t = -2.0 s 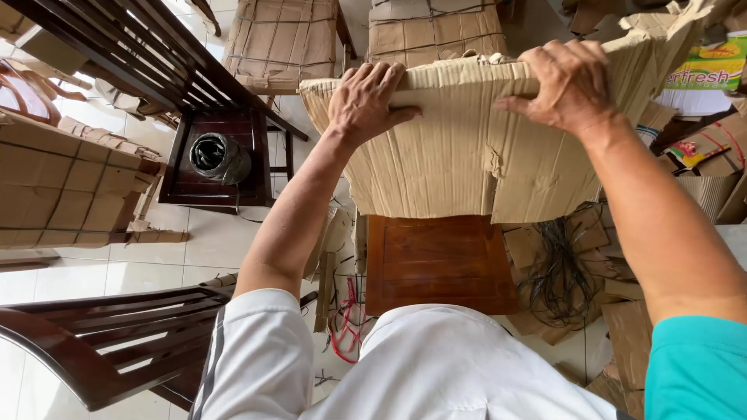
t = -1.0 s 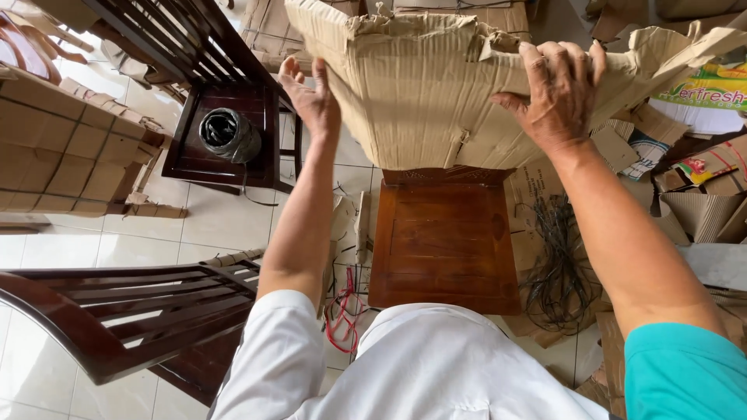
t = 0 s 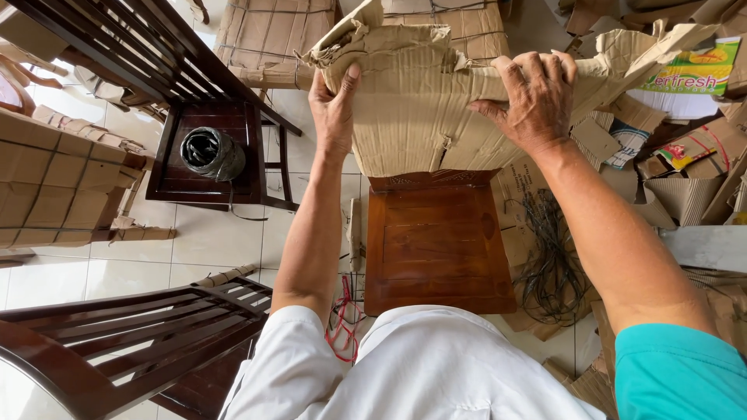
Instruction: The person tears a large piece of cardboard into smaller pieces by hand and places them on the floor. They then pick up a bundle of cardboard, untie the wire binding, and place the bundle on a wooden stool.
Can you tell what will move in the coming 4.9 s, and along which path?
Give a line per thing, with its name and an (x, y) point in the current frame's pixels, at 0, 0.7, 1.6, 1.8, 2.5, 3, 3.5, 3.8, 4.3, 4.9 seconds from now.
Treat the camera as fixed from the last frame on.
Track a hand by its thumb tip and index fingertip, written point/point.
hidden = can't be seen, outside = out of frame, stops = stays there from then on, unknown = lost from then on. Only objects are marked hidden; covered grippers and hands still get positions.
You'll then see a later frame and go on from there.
creased cardboard sheet with torn edge and green print: (444, 105) (445, 107) (445, 114) (445, 118) (457, 122) (454, 118) (458, 114) (457, 121) stops
left hand: (354, 71)/(347, 57) (341, 68)/(331, 98) (406, 93)/(386, 65) (427, 108)/(388, 67) (429, 108)/(386, 73) stops
right hand: (470, 109)/(499, 62) (471, 111)/(501, 63) (469, 110)/(500, 66) (471, 111)/(500, 66) (563, 69)/(565, 67) (591, 52)/(578, 58) (622, 36)/(625, 25) (570, 56)/(569, 37) (589, 27)/(591, 78) (588, 44)/(580, 74)

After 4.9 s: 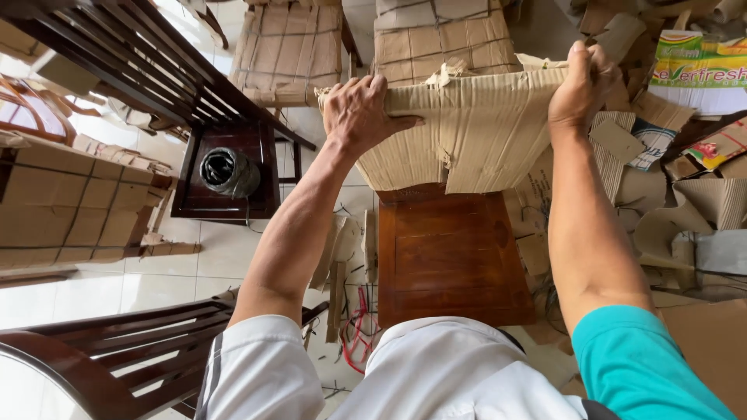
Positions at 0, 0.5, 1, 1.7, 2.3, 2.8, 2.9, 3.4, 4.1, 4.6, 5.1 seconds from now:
creased cardboard sheet with torn edge and green print: (458, 131) (458, 124) (454, 119) (419, 103) stops
left hand: (423, 124)/(380, 92) (421, 129)/(383, 79) (423, 126)/(401, 61) (446, 167)/(451, 130) (507, 255)/(521, 228) (462, 365)/(452, 356) (467, 379)/(456, 367) (547, 409)/(531, 387) (511, 388)/(500, 370) (540, 365)/(533, 350) (533, 347)/(532, 339)
right hand: (584, 46)/(579, 77) (605, 68)/(591, 55) (613, 88)/(627, 57) (583, 206)/(600, 187) (572, 371)/(575, 374) outside/(574, 416) outside outside outside (640, 392)/(629, 387) (653, 366)/(635, 361)

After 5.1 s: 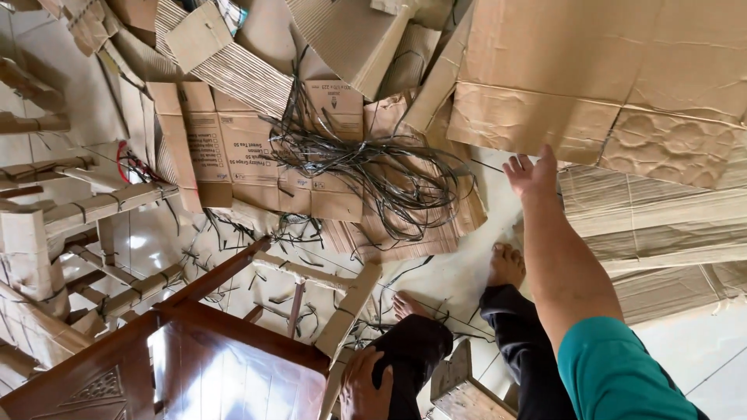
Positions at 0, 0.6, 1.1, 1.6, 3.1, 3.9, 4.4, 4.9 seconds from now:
smooth brown flattened cardboard sheet: (607, 82) (620, 145) outside outside outside outside outside outside
left hand: (388, 367)/(382, 354) outside/(403, 400) outside outside outside outside outside outside
right hand: (546, 143)/(539, 149) (706, 222)/(721, 241) outside unknown

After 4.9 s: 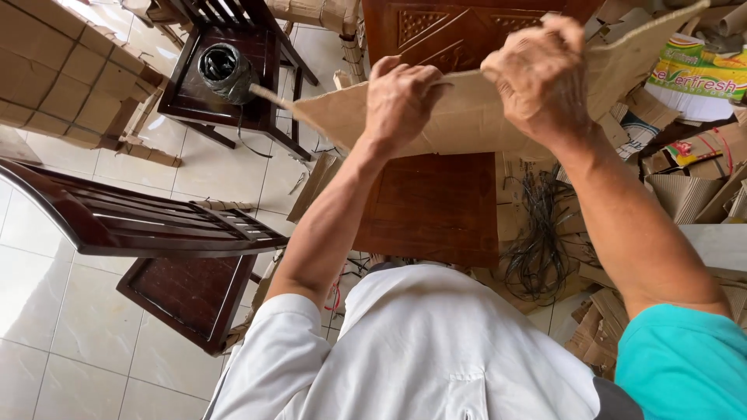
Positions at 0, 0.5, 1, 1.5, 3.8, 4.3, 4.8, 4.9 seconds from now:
creased cardboard sheet with torn edge and green print: (465, 20) (465, 20) (465, 20) (465, 20) (465, 20) (465, 20) (446, 190) (445, 188)
smooth brown flattened cardboard sheet: (473, 111) (452, 83) (421, 116) (410, 116) hidden hidden (464, 78) (466, 77)
left hand: (449, 84)/(441, 88) (307, 102)/(310, 101) (299, 178)/(299, 178) (345, 187)/(316, 196) unknown
right hand: (487, 57)/(491, 67) (593, 132)/(596, 144) (578, 112)/(565, 114) (518, 101)/(522, 101) (521, 190)/(526, 173) (465, 270)/(469, 253) (479, 237)/(473, 233) (483, 222)/(478, 219)

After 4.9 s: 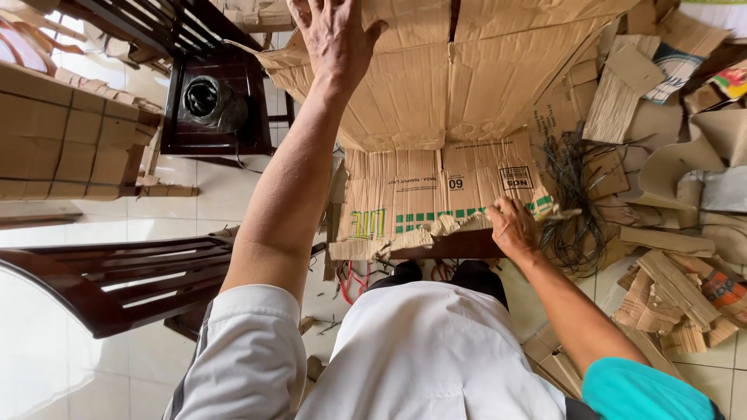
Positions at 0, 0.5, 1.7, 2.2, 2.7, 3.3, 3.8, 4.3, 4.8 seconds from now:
creased cardboard sheet with torn edge and green print: (444, 196) (369, 179) outside outside outside (439, 8) outside outside outside
smooth brown flattened cardboard sheet: (444, 72) (442, 59) (424, 119) (424, 119) (446, 118) (473, 118) (451, 109) (453, 119) (462, 125)
left hand: (385, 25)/outside (381, 17)/outside (389, 32)/outside (382, 18)/outside (353, 21)/(259, 8) (437, 8)/outside outside outside (404, 3)/outside
right hand: (496, 215)/(491, 213) (519, 140)/(510, 146) outside (544, 30)/(627, 20) outside outside outside (469, 16)/outside (453, 20)/outside

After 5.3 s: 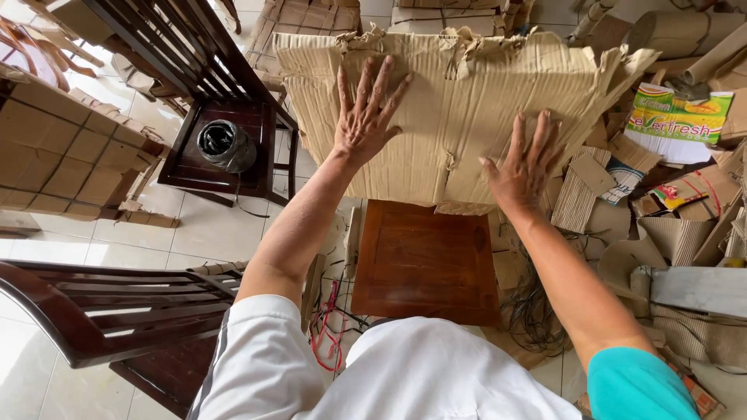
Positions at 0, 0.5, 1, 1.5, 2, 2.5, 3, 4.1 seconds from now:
creased cardboard sheet with torn edge and green print: (449, 123) (452, 130) (451, 134) (457, 136) (453, 131) (455, 128) (454, 136) (448, 139)
smooth brown flattened cardboard sheet: (461, 209) (455, 206) (446, 199) (451, 198) (461, 193) (463, 192) (467, 198) (465, 201)
left hand: (405, 132)/(407, 74) (408, 123)/(406, 63) (410, 116)/(402, 74) (459, 118)/(456, 64) (458, 121)/(455, 68) (461, 120)/(458, 68) (470, 125)/(473, 72) (477, 121)/(474, 75)
right hand: (479, 156)/(523, 114) (478, 131)/(509, 67) (471, 117)/(515, 84) (469, 115)/(515, 72) (554, 86)/(591, 79) (580, 58)/(594, 55) (574, 72)/(586, 62) (564, 53)/(561, 88)

